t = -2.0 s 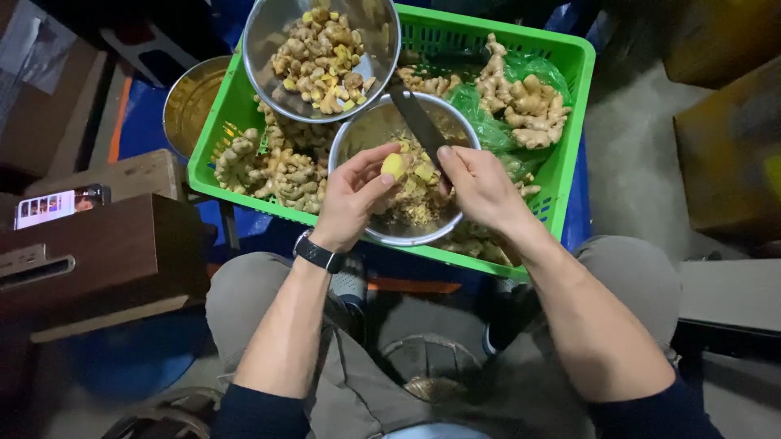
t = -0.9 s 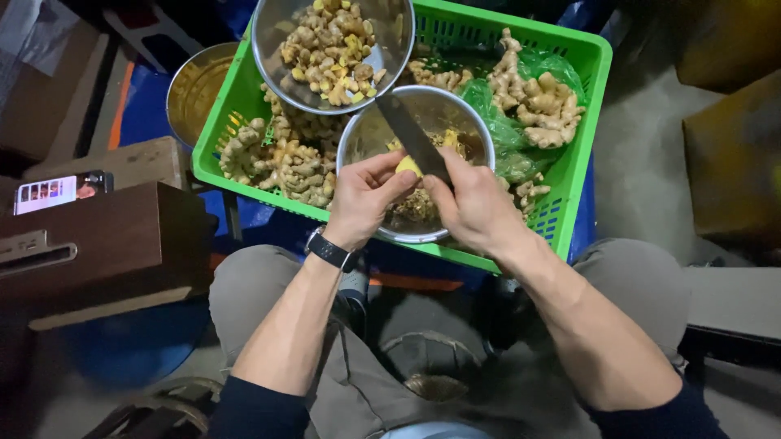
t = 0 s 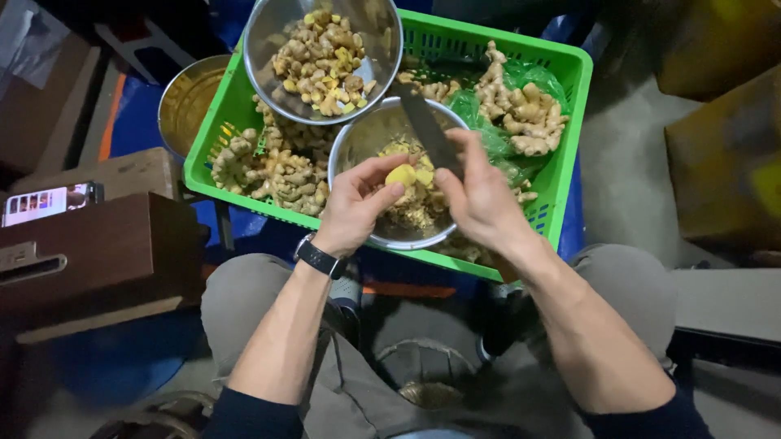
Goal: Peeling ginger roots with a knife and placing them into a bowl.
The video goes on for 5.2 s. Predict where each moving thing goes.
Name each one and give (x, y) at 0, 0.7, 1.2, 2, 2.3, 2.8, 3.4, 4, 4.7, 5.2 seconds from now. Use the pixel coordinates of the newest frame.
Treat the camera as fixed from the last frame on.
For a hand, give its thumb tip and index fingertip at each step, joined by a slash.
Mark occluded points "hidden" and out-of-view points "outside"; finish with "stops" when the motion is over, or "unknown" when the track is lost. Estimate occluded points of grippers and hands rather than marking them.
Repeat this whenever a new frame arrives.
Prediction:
knife with wooden handle: (442, 156) (429, 169) (419, 179) (419, 179) (420, 174) (441, 154) (431, 166) (454, 159) (419, 173) (419, 170)
small peeled ginger piece: (400, 178) (396, 175) (391, 175) (393, 177) (394, 177) (392, 171) (399, 179) (389, 165) (390, 174) (395, 178)
left hand: (406, 185)/(404, 151) (402, 184)/(397, 154) (401, 179)/(396, 165) (403, 177)/(397, 159) (403, 182)/(396, 159) (392, 173)/(393, 150) (398, 178)/(402, 161) (380, 163)/(389, 157) (383, 161)/(392, 156) (409, 185)/(398, 162)
right hand: (436, 181)/(438, 144) (417, 188)/(418, 173) (404, 188)/(400, 169) (410, 196)/(404, 171) (412, 196)/(408, 171) (445, 170)/(441, 145) (424, 187)/(423, 163) (427, 184)/(458, 196) (415, 192)/(407, 167) (418, 190)/(414, 176)

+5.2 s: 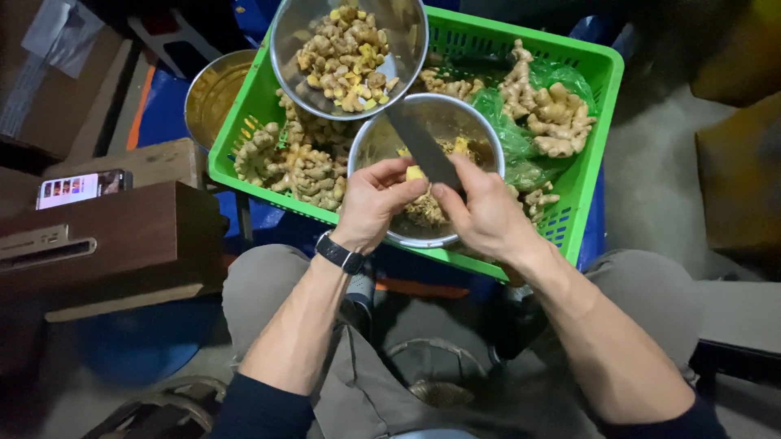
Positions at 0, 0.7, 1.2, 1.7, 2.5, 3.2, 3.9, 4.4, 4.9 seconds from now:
knife with wooden handle: (439, 169) (441, 186) (449, 181) (445, 178) (447, 175) (448, 175) (448, 179) (478, 159) (456, 162)
small peeled ginger piece: (415, 177) (416, 189) (425, 194) (416, 180) stops
left hand: (428, 184)/(418, 160) (436, 201)/(428, 166) (432, 212)/(429, 175) (423, 193)/(420, 158) (420, 190)/(417, 151) (418, 194)/(419, 156) (410, 193)/(414, 159) (406, 187)/(417, 156) (410, 190)/(420, 148)
right hand: (437, 189)/(434, 175) (433, 201)/(428, 179) (443, 201)/(438, 177) (437, 198)/(432, 176) (436, 192)/(433, 173) (438, 196)/(439, 175) (437, 199)/(438, 183) (470, 165)/(475, 135) (447, 184)/(445, 155)

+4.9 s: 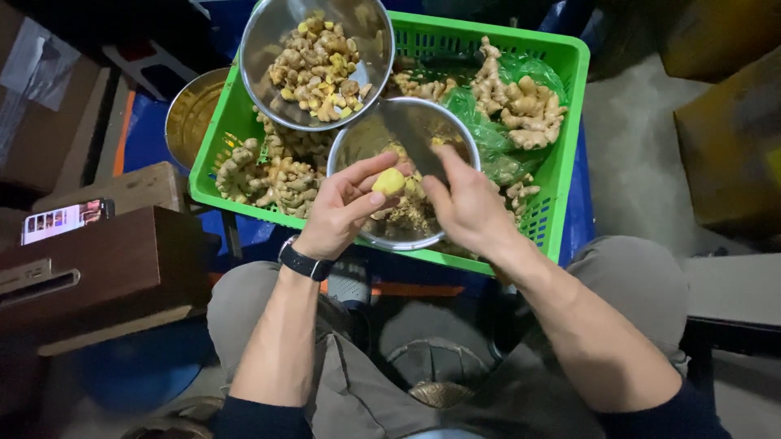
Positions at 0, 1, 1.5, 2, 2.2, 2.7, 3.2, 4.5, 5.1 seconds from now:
left hand: (386, 196)/(394, 154) (393, 207)/(386, 160) (396, 198)/(392, 155) (396, 191)/(394, 160) (395, 191)/(392, 162) (394, 195)/(394, 162) (389, 182)/(392, 161) (389, 180)/(392, 155) (392, 192)/(397, 156)
right hand: (423, 187)/(418, 159) (423, 192)/(416, 175) (433, 172)/(431, 170) (416, 186)/(414, 176) (413, 195)/(411, 174) (421, 195)/(415, 183) (412, 193)/(405, 176) (407, 188)/(409, 180) (433, 182)/(433, 146)

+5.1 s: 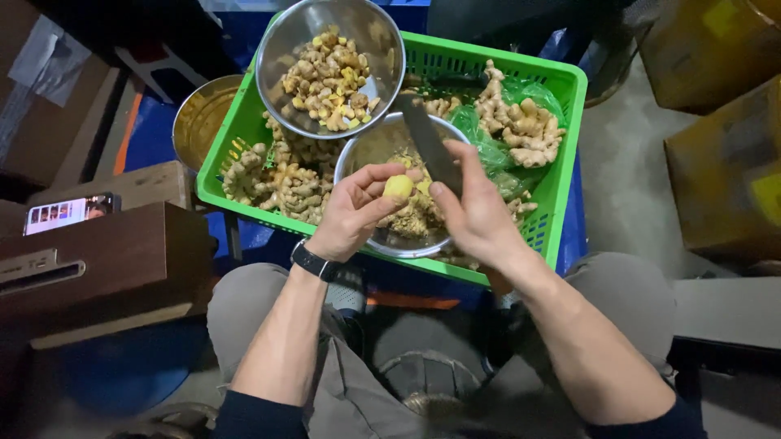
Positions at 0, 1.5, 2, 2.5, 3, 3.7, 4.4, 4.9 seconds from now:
knife with wooden handle: (445, 174) (445, 174) (437, 177) (454, 176) (463, 180) (455, 175) (419, 188) (422, 179)
small peeled ginger piece: (398, 188) (395, 183) (403, 185) (402, 183) (427, 180) (418, 200) (401, 195) (405, 193)
left hand: (397, 198)/(403, 165) (392, 191)/(399, 162) (393, 184)/(403, 171) (401, 188)/(401, 164) (404, 182)/(394, 152) (409, 194)/(420, 183) (403, 189)/(397, 180) (407, 190)/(402, 178)
right hand: (436, 190)/(438, 157) (432, 184)/(427, 170) (412, 187)/(421, 174) (424, 186)/(429, 175) (428, 182)/(441, 177) (419, 200)/(435, 183) (415, 201)/(416, 188) (418, 196)/(425, 193)

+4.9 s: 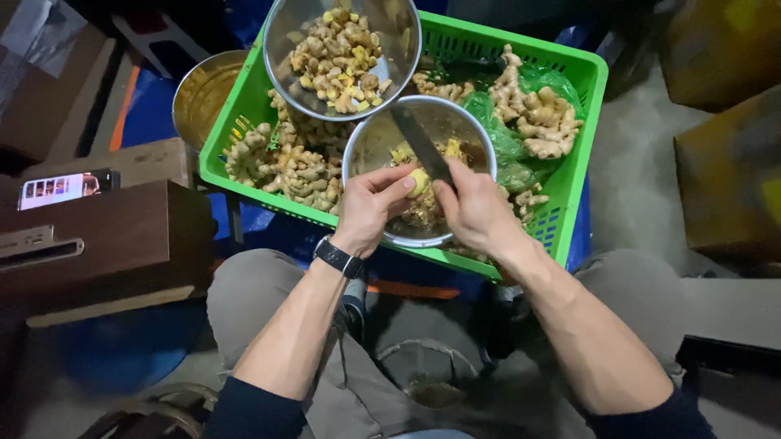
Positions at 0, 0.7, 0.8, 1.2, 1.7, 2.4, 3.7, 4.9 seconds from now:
knife with wooden handle: (437, 168) (433, 179) (433, 175) (431, 178) (436, 175) (428, 181) (426, 179) (448, 180)
left hand: (420, 179)/(414, 166) (409, 173)/(408, 165) (408, 175)/(406, 168) (408, 174)/(406, 168) (408, 169)/(410, 161) (408, 166)/(405, 152) (399, 168)/(403, 157) (409, 178)/(413, 149)
right hand: (432, 185)/(439, 183) (423, 194)/(419, 174) (427, 193)/(423, 177) (426, 194)/(430, 185) (427, 191)/(431, 183) (420, 184)/(416, 185) (414, 186)/(411, 185) (431, 181)/(430, 170)

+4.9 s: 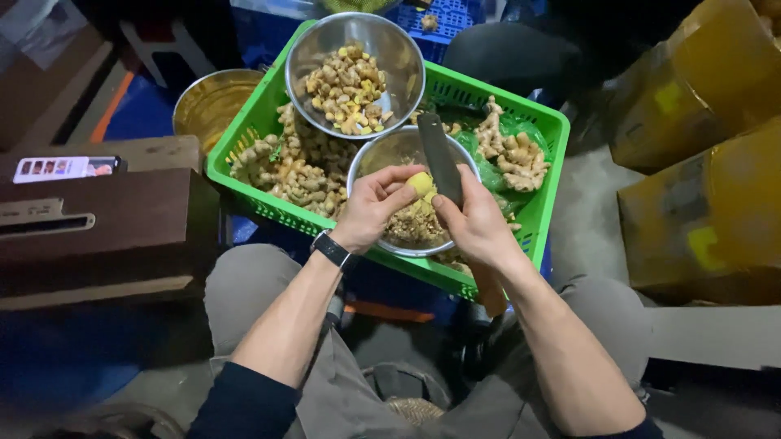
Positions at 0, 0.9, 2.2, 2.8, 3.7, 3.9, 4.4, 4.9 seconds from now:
knife with wooden handle: (450, 190) (443, 187) (445, 192) (466, 190) (473, 180) (470, 180) (472, 179) (462, 180)
small peeled ginger piece: (420, 184) (408, 184) (402, 175) (358, 7) hidden hidden hidden hidden
left hand: (416, 187)/(420, 164) (409, 183)/(410, 168) (399, 168)/(397, 161) outside (425, 211)/(431, 163) (395, 170)/(402, 153) (389, 206)/(388, 209) (392, 185)/(397, 182)
right hand: (436, 190)/(435, 181) (430, 195)/(429, 191) (431, 202)/(437, 192) (447, 194)/(453, 183) (449, 198)/(468, 210) (446, 215)/(456, 197) (453, 211)/(457, 203) (442, 197)/(447, 193)

